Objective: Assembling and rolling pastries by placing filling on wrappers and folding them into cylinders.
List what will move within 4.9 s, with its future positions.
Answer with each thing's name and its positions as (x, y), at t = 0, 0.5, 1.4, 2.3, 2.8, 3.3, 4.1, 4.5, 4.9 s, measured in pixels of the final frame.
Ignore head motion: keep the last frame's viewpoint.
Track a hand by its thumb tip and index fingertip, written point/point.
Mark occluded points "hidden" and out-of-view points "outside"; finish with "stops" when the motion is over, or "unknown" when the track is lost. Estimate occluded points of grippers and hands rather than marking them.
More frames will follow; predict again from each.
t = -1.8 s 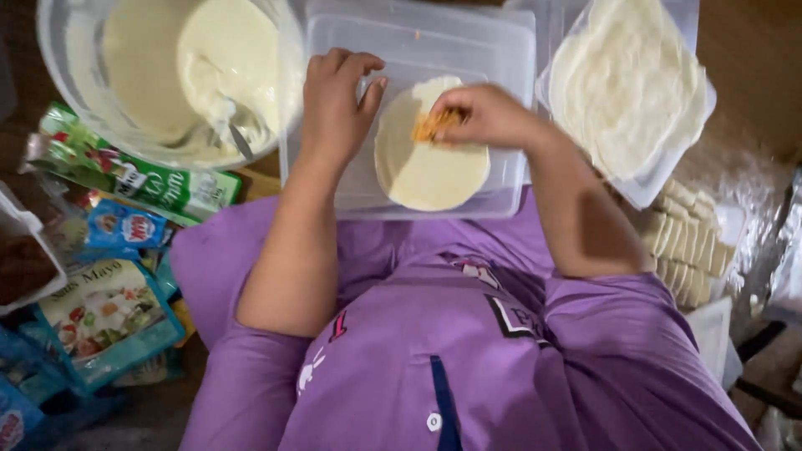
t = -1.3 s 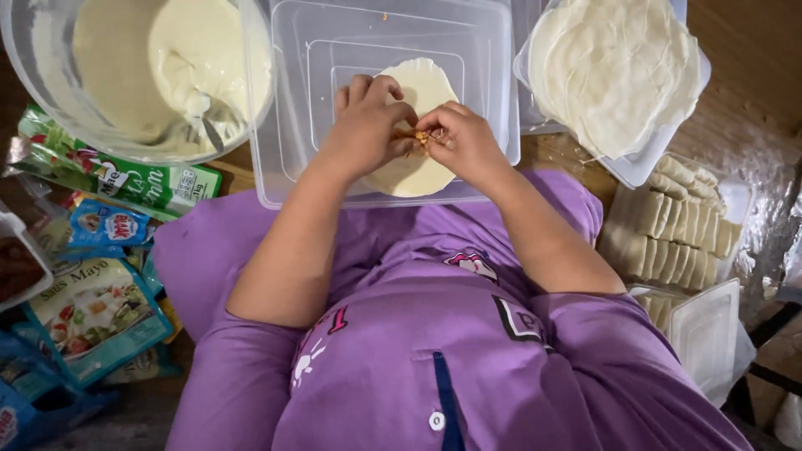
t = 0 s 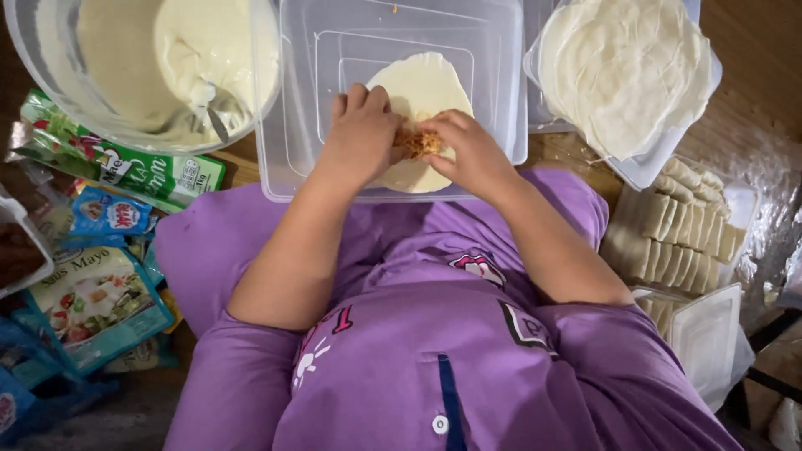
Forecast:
metal spoon: (213, 114) (213, 114) (118, 115) (37, 133) (414, 151) (478, 165) hidden hidden (281, 120)
left hand: (402, 150)/(396, 128) (387, 120)/(382, 92) (161, 111)/(34, 105) (214, 60)/(150, 24) unknown
right hand: (431, 162)/(421, 128) (428, 138)/(431, 126) (167, 110)/(177, 118) (138, 132)/(140, 132) (456, 174)/(455, 166) (512, 187)/(512, 179) (250, 124)/(263, 131) (252, 123)/(263, 128) (458, 134)/(440, 122)

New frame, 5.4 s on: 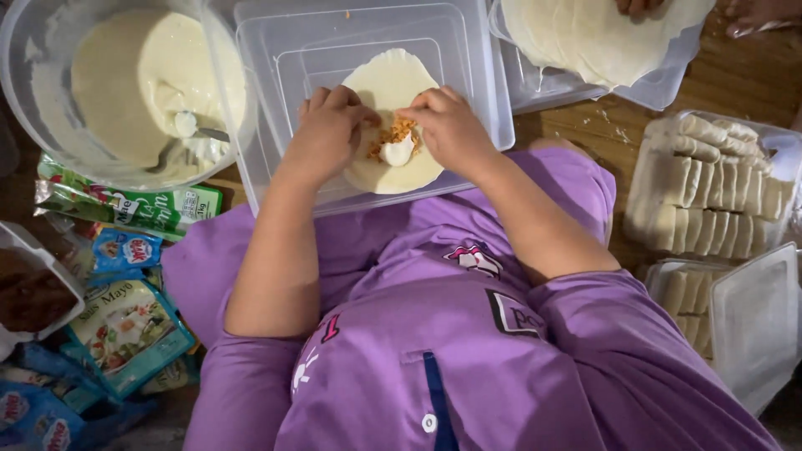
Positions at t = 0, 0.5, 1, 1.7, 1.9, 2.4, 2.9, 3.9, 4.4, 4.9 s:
thin round pastry wrapper: (392, 120) (392, 120) (403, 101) (395, 96) (401, 90) (393, 94) (368, 89) (357, 119) (359, 111) (354, 103)
left hand: (355, 130)/(373, 122) (375, 138)/(375, 126) (369, 159)/(365, 145) (359, 127)/(358, 118) (362, 123)/(361, 114) (364, 139)/(359, 124) (337, 131)/(337, 123) (348, 121)/(346, 110) (372, 142)/(369, 124) (362, 118)/(354, 100)
right hand: (424, 122)/(400, 114) (431, 132)/(409, 131) (433, 161)/(429, 142) (419, 109)/(412, 102) (379, 145)/(378, 126) (376, 148)/(376, 121) (391, 135)/(383, 110) (393, 135)/(388, 129) (388, 136)/(385, 123) (393, 118)/(390, 107)

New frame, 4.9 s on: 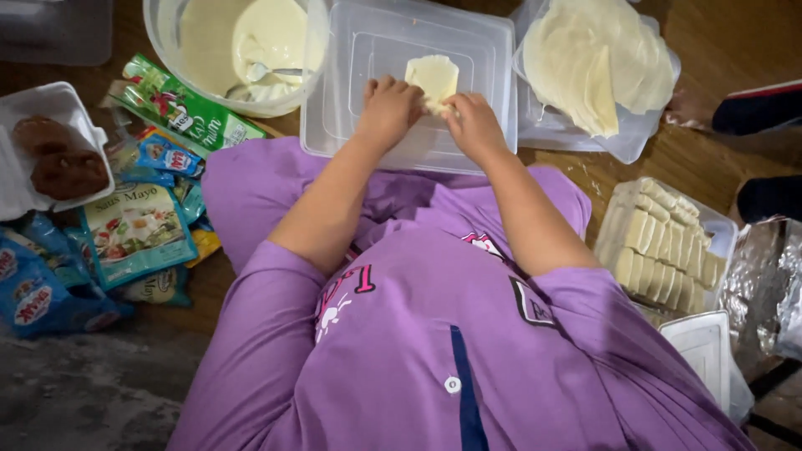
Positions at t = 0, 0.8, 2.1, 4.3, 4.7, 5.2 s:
thin round pastry wrapper: (432, 86) (435, 66) (475, 88) hidden hidden hidden
left hand: (419, 111)/(417, 94) (420, 63)/(425, 62) (459, 55)/(489, 72) (277, 91)/(305, 86) (282, 82)/(311, 82) (285, 72)/(316, 73)
right hand: (447, 117)/(447, 107) (452, 79)/(437, 64) (495, 75)/(494, 42) (769, 195)/(791, 201) (605, 103)/(610, 100) (604, 102)/(605, 105)

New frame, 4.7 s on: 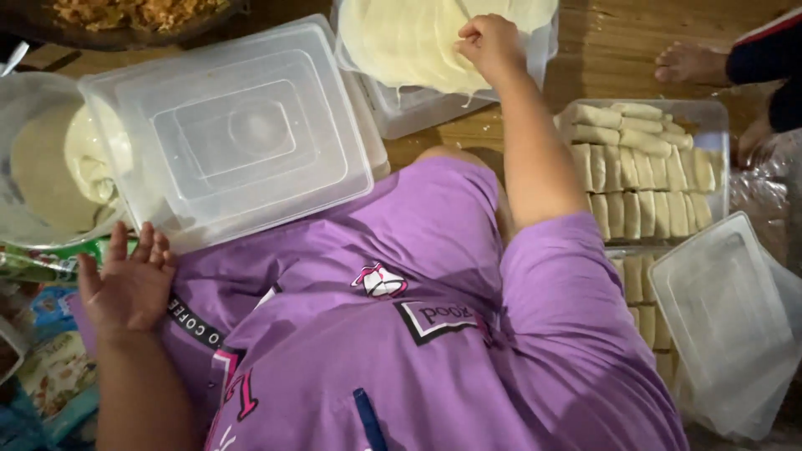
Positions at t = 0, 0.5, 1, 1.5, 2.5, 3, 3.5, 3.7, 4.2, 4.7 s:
thin round pastry wrapper: hidden hidden hidden hidden (441, 35) (446, 31) (449, 36) (478, 46) (544, 128) (372, 216)
left hand: (80, 255)/(121, 227) (75, 245)/(119, 217) (74, 245)/(118, 217) (72, 244)/(115, 217) (52, 241)/(99, 218) (51, 239)/(101, 216) (62, 236)/(107, 216) (64, 237)/(109, 218) (152, 227)/(150, 217) (284, 254)/(293, 242)
right hand: (466, 45)/(470, 40) (465, 45)/(468, 47) (460, 27)/(467, 26) (547, 9)/(545, 1) (427, 27)/(412, 17) (435, 38)/(433, 28) (470, 38)/(456, 33) (495, 53)/(488, 47) (530, 99)/(560, 107) (352, 212)/(345, 204)

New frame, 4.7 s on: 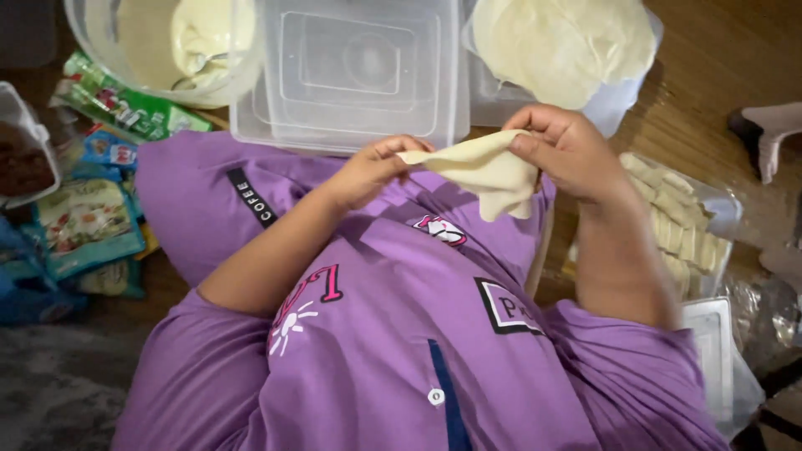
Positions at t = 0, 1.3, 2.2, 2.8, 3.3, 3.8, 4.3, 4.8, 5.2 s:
thin round pastry wrapper: (486, 165) (390, 75) (399, 72) stops
portion of orange shredded filling: hidden hidden hidden hidden hidden outside (388, 84) (395, 85) (393, 78)
left hand: (411, 160)/(419, 154) (357, 56)/(355, 54) outside outside outside outside (371, 87)/(368, 60) (381, 97)/(378, 66) (385, 91)/(378, 80)
right hand: (511, 142)/(504, 134) (425, 66)/(428, 63) outside outside outside outside (396, 98)/(389, 70) (420, 89)/(414, 75) (399, 84)/(402, 67)

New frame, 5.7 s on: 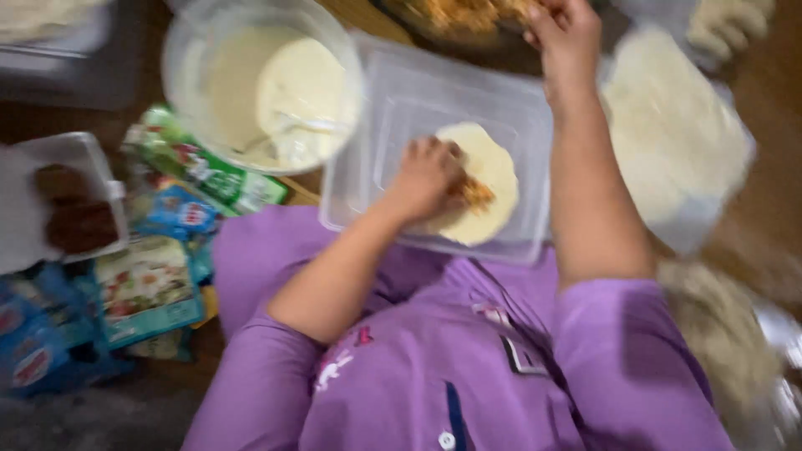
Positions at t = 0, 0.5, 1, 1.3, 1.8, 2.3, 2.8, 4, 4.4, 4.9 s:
portion of orange shredded filling: (472, 192) (469, 195) (459, 201) (463, 200) (457, 201) (467, 187) stops
left hand: (462, 205)/(458, 183) (453, 206)/(450, 186) (446, 214)/(448, 196) (446, 209)/(444, 195) (444, 209)/(446, 189) (437, 189)/(439, 170) (454, 190)/(452, 176) (452, 177)/(454, 174) (458, 180)/(461, 163) (460, 179)/(460, 152)
right hand: (534, 11)/outside (479, 153)/(482, 144) (463, 213)/(464, 205) (461, 214)/(466, 203) (467, 213)/(468, 202) (482, 206)/(482, 175) (472, 197)/(472, 173) (490, 184)/(487, 180) (487, 195)/(490, 192) (562, 30)/(568, 14)

